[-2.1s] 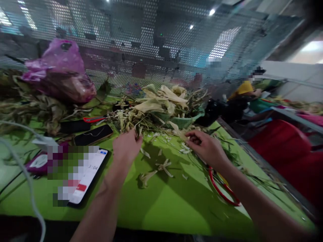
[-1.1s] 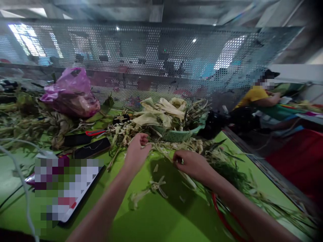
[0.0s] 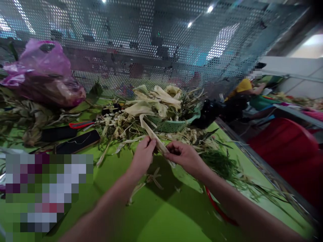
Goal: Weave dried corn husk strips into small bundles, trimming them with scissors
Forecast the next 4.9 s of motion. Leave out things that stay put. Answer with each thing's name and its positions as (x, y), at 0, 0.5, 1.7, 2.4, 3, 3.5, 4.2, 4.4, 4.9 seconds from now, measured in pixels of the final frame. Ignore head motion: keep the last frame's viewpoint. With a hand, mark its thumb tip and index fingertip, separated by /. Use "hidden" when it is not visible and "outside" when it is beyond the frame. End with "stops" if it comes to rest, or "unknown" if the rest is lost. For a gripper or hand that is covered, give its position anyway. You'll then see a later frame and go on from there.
pale dried corn husk strip: (156, 140) (157, 137) (157, 136) (149, 131) (145, 141) (170, 144) (164, 139) (163, 137) (162, 137)
scissors with red and yellow handles: (208, 192) (208, 192) (208, 192) (208, 192) (208, 192) (208, 192) (220, 189) (225, 189) (212, 177)
left hand: (158, 140)/(159, 144) (163, 144)/(163, 143) (158, 139)/(158, 143) (162, 143)/(159, 142) (166, 144)/(166, 154) (160, 145)/(162, 148) (160, 141)/(159, 145) (159, 140)/(157, 145) (158, 139)/(155, 145)
right hand: (165, 155)/(166, 155) (167, 149)/(169, 153) (162, 156)/(166, 157) (168, 155)/(162, 149) (172, 144)/(172, 142) (189, 146)/(186, 137) (235, 203)/(220, 180) (244, 206)/(226, 178) (220, 191)/(201, 165)

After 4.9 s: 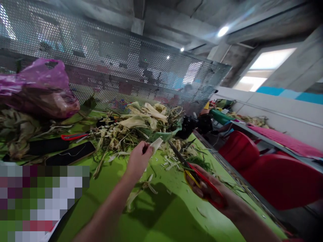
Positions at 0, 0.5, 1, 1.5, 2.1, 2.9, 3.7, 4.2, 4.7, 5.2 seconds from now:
pale dried corn husk strip: (156, 145) (157, 144) (157, 150) (159, 151) (155, 148) (157, 152) (151, 139) (151, 141) (149, 141) (152, 142)
scissors with red and yellow handles: (194, 172) (189, 172) (185, 171) (184, 170) (187, 170) (193, 172) stops
left hand: (153, 146)/(151, 152) (154, 147)/(152, 152) (157, 151)/(155, 156) (158, 151)/(155, 155) (154, 149)/(154, 152) (152, 156)/(158, 148) (161, 150)/(156, 152) (156, 153)/(156, 153) (156, 153)/(155, 153) (161, 154)/(159, 154)
right hand: (199, 182)/(186, 166) (193, 182)/(180, 161) (182, 175)/(174, 162) (180, 175)/(174, 166) (189, 171)/(184, 163) (163, 154)/(162, 150) (164, 151)/(165, 155) (160, 156)/(162, 160) (160, 159)/(158, 157) (160, 158)/(161, 159)

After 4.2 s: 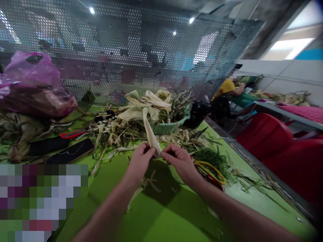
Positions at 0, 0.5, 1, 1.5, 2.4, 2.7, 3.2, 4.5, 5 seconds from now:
pale dried corn husk strip: (151, 135) (148, 136) (151, 137) (153, 135) (154, 136) (153, 136) (153, 137) (156, 137) (156, 141)
left hand: (156, 149)/(157, 148) (156, 148)/(156, 148) (162, 150)/(160, 150) (164, 155)/(164, 149) (165, 155)/(165, 150) (166, 154)/(166, 150) (164, 155)/(164, 154) (163, 152)/(166, 155) (163, 153)/(166, 158)
right hand: (161, 152)/(164, 156) (161, 156)/(158, 154) (161, 155)/(162, 155) (163, 153)/(165, 152) (165, 152)/(165, 154) (165, 153)/(165, 151) (164, 152)/(164, 153) (166, 151)/(166, 152) (165, 151)/(165, 150)

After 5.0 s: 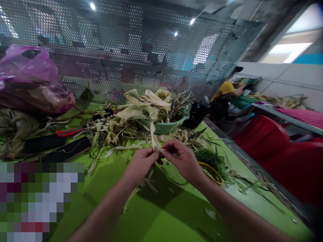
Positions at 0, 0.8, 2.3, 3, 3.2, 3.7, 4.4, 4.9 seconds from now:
pale dried corn husk strip: (154, 141) (158, 137) (161, 140) (164, 146) (162, 143) (158, 146) (163, 156) (160, 146)
left hand: (162, 152)/(164, 158) (161, 152)/(162, 152) (161, 149)/(162, 152) (161, 150)/(163, 152) (163, 152)/(166, 153) (159, 151)/(160, 151) (158, 155)/(159, 158) (157, 152)/(155, 154)

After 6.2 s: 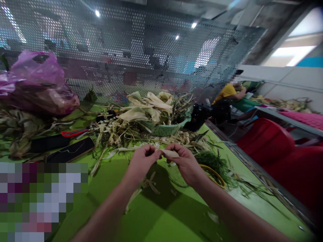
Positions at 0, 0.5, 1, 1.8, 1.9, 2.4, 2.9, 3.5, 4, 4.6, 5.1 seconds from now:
pale dried corn husk strip: (170, 154) (169, 152) (164, 150) (150, 145) (151, 145) (149, 144) (149, 143) (154, 148) (155, 150) (158, 141) (163, 139)
scissors with red and yellow handles: (205, 171) (205, 171) (205, 171) (195, 169) (196, 168) (196, 174) (183, 170) (174, 167) (172, 164) (173, 148) (172, 146)
left hand: (162, 152)/(160, 156) (160, 152)/(159, 153) (156, 150)/(154, 152) (147, 143)/(145, 145) (147, 143)/(145, 146) (146, 141)/(145, 145) (146, 141)/(144, 145) (152, 145)/(150, 149) (153, 146)/(150, 150) (154, 147)/(155, 148) (160, 157)/(161, 158)
right hand: (165, 154)/(167, 153) (166, 150)/(165, 156) (179, 143)/(177, 149) (210, 182)/(200, 164) (211, 182)/(201, 164) (195, 182)/(188, 162) (180, 178)/(173, 161) (169, 170)/(164, 160) (167, 169)/(165, 164) (167, 154)/(166, 144) (162, 152)/(166, 140)

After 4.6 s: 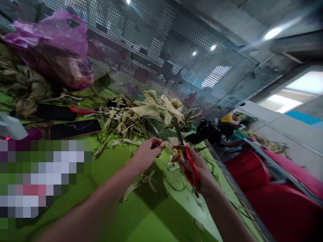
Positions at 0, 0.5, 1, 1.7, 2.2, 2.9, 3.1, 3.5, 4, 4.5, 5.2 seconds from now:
pale dried corn husk strip: (171, 143) (175, 142) (163, 141) (163, 143) (160, 140) (161, 141) (161, 141) (164, 143) stops
scissors with red and yellow handles: (187, 153) (186, 151) (181, 160) (179, 162) stops
left hand: (165, 147)/(165, 148) (167, 158)/(168, 159) (162, 141)/(161, 144) (165, 143)/(162, 145) (161, 139)/(159, 140) (164, 140)/(157, 139) (166, 142)/(160, 140) (166, 144)/(164, 140) (169, 144)/(165, 143) (165, 150)/(164, 146) (159, 151)/(161, 147)
right hand: (178, 157)/(175, 147) (173, 154)/(176, 144) (179, 167)/(170, 152) (175, 166)/(165, 157) (171, 163)/(170, 156) (165, 143)/(164, 143) (167, 143)/(166, 143) (169, 145)/(168, 144) (169, 143)/(168, 145) (171, 142)/(169, 144) (174, 140)/(174, 142)

